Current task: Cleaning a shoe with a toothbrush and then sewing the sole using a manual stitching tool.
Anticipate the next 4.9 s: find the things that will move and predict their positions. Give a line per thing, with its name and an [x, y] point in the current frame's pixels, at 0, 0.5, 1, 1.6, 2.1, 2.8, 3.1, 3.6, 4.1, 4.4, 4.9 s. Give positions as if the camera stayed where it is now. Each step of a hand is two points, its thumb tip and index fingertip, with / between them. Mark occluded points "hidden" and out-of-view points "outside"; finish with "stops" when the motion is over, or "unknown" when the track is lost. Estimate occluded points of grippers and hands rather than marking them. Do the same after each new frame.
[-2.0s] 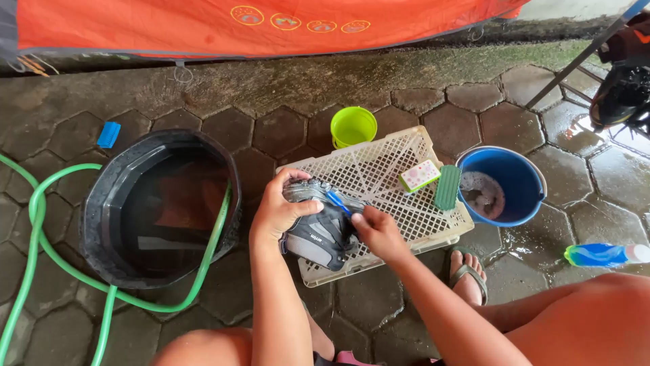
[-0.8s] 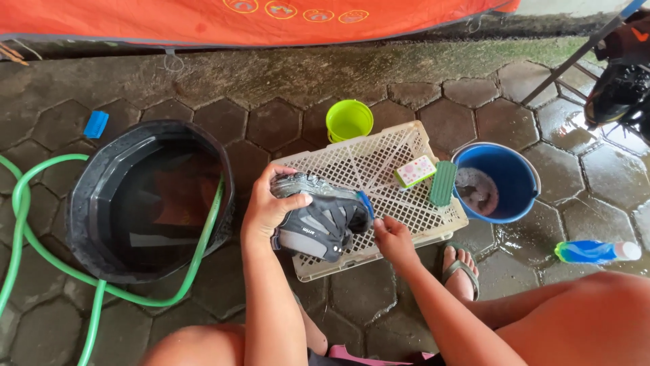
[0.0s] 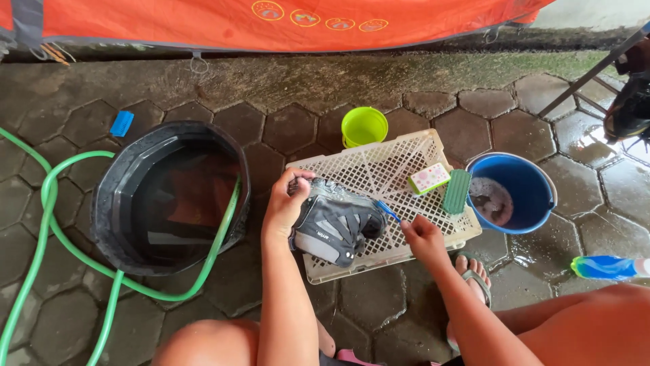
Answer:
black and grey shoe: [333, 221] [336, 225] [338, 231] [339, 228] [340, 230] [346, 223] [338, 221] [335, 220] [332, 223] [339, 222] [342, 217]
blue toothbrush: [396, 218] [374, 207] [371, 203] [366, 203] [371, 193] [355, 184] [372, 199] [380, 216] [379, 221] [408, 212] [501, 206]
left hand: [308, 176]/[312, 174] [314, 175]/[321, 180] [329, 181]/[328, 188] [334, 183]/[331, 188] [341, 184]/[336, 189] [335, 167]/[341, 178] [313, 167]/[323, 175] [300, 172]/[310, 178] [316, 182]/[309, 179] [307, 186]/[304, 185] [302, 206]/[297, 198]
right hand: [402, 221]/[407, 233] [383, 210]/[390, 220] [381, 203]/[390, 204] [375, 201]/[384, 199] [377, 189]/[391, 186] [363, 187]/[370, 187] [380, 207]/[389, 212] [385, 224]/[392, 237] [382, 230]/[382, 244] [412, 221]/[417, 235] [504, 217]/[508, 216]

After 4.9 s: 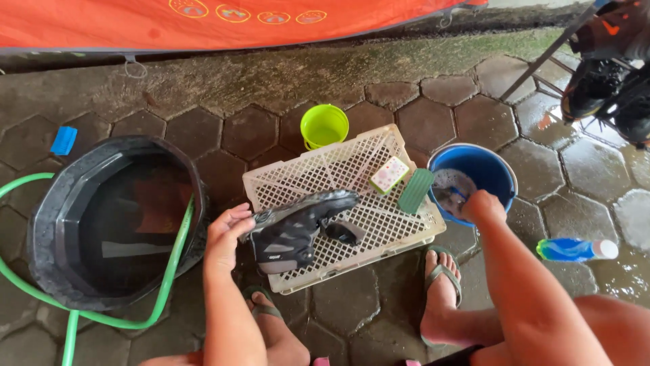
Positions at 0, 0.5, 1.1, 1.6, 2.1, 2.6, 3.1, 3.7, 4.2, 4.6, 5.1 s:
black and grey shoe: [299, 228] [293, 217] [290, 220] [289, 217] [288, 215] stops
blue toothbrush: [463, 198] [459, 166] [359, 205] [355, 201] [332, 204] [355, 199] [361, 197] [333, 194] [346, 199] [356, 200] [359, 205]
left hand: [254, 221]/[248, 213] [328, 203]/[296, 193] [327, 209]/[295, 197] [324, 207]/[293, 194] [322, 203]/[292, 197] [319, 198]/[288, 194] [318, 196]/[288, 192] [322, 203]/[291, 197] [323, 203]/[292, 198] [321, 199]/[293, 190] [319, 190]/[289, 189]
right hand: [466, 210]/[471, 207] [467, 172]/[476, 189] [362, 211]/[365, 216] [355, 207]/[360, 207] [334, 210]/[339, 209] [356, 206]/[361, 205] [363, 205]/[366, 206] [335, 201]/[342, 204] [347, 205]/[351, 208] [354, 212]/[361, 229] [356, 216]/[360, 235]

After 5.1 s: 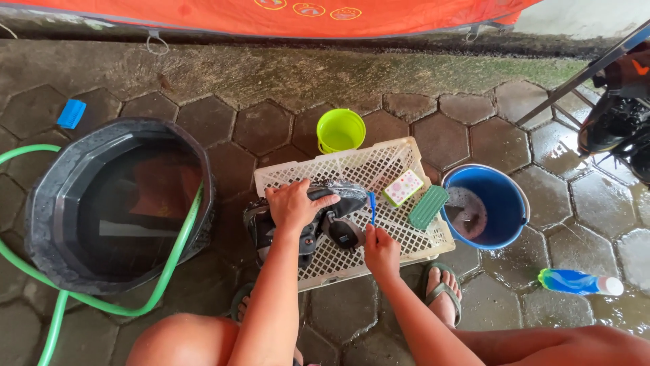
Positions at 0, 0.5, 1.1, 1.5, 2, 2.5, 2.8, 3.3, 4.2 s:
blue toothbrush: [373, 217] [375, 212] [359, 202] [364, 203] [372, 213] [376, 212] [366, 212] [368, 214] [353, 220]
left hand: [339, 199]/[307, 194] [338, 197]/[308, 193] [336, 212]/[309, 197] [336, 215]/[308, 199] [338, 215]/[309, 199] stops
right hand: [370, 228]/[371, 247] [373, 224]/[372, 229] [368, 206]/[374, 207] [371, 206]/[381, 208] [377, 221]/[385, 225] [377, 225]/[384, 232] [368, 223]/[376, 228] [368, 224]/[375, 234] [356, 227]/[361, 235]

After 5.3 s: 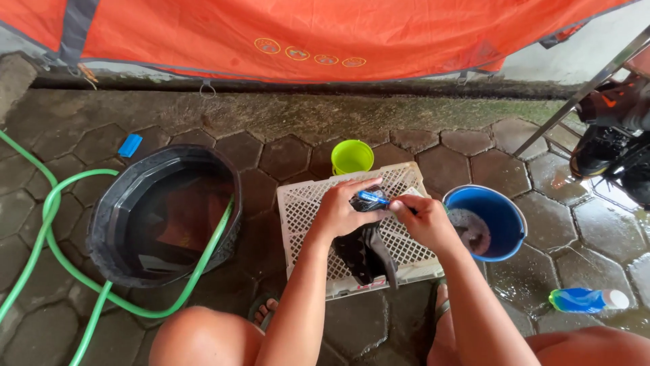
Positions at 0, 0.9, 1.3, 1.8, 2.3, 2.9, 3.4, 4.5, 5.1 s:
black and grey shoe: [364, 237] [355, 236] [352, 230] [342, 222] [340, 224] [320, 225] [336, 217] [325, 207] [323, 210]
blue toothbrush: [385, 201] [387, 202] [396, 198] [370, 197] [372, 194] [341, 201] [361, 216] [472, 213] [361, 195]
left hand: [388, 218]/[385, 179] [376, 215]/[386, 181] [373, 205]/[386, 175] [359, 200]/[370, 166] [346, 206]/[354, 171] [326, 182]/[318, 172] [351, 175]/[342, 166] [300, 166]/[293, 165] unknown
right hand: [394, 205]/[390, 207] [396, 201]/[394, 201] [406, 198]/[407, 198] [374, 195]/[372, 196] [373, 197]/[372, 211] [344, 206]/[341, 226] [359, 219]/[359, 236] [477, 220]/[481, 229] [358, 232]/[357, 203]

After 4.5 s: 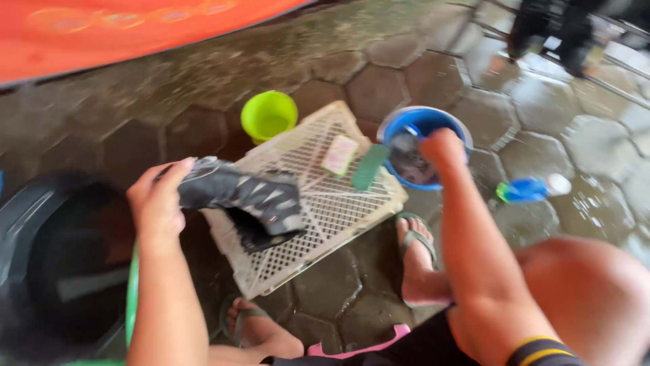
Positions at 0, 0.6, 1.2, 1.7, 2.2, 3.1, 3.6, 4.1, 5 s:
black and grey shoe: [244, 198] [243, 203] [241, 207] [243, 216] [242, 216] [243, 221] [244, 223] [245, 223] [246, 216]
blue toothbrush: [419, 137] [282, 170] [277, 192] [287, 199] [270, 210] [314, 203] [292, 200] [314, 199] [308, 205]
right hand: [426, 145]/[432, 151] [291, 217]/[283, 178] [282, 228]/[280, 196] [299, 232]/[292, 202] [286, 241]/[277, 215] [334, 229]/[319, 206] [320, 212]/[301, 203] [333, 218]/[318, 198] [326, 235]/[315, 210]

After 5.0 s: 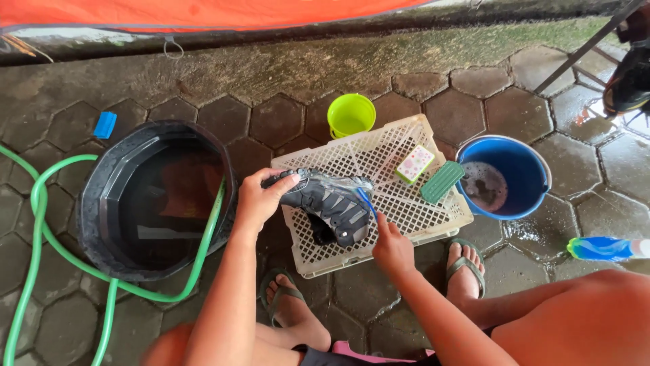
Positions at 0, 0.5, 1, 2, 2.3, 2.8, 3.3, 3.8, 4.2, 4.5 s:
blue toothbrush: [372, 208] [371, 206] [386, 204] [358, 196] [338, 192] [381, 195] [371, 202] [360, 210] [378, 193] [375, 189]
left hand: [298, 176]/[285, 172] [296, 175]/[283, 172] [297, 175]/[285, 171] [304, 167]/[303, 177] [302, 168]/[302, 177] [305, 197]/[289, 190] [304, 211]/[292, 198] [365, 199]/[344, 178] [360, 204]/[342, 179] [360, 203]/[344, 182]
right hand: [383, 240]/[378, 213] [377, 235]/[374, 212] [388, 227]/[387, 210] [375, 215]/[365, 200] [357, 220]/[346, 197] [393, 223]/[387, 199] [376, 231]/[374, 207] [361, 238]/[364, 216] [389, 223]/[384, 196] [389, 215]/[379, 191]

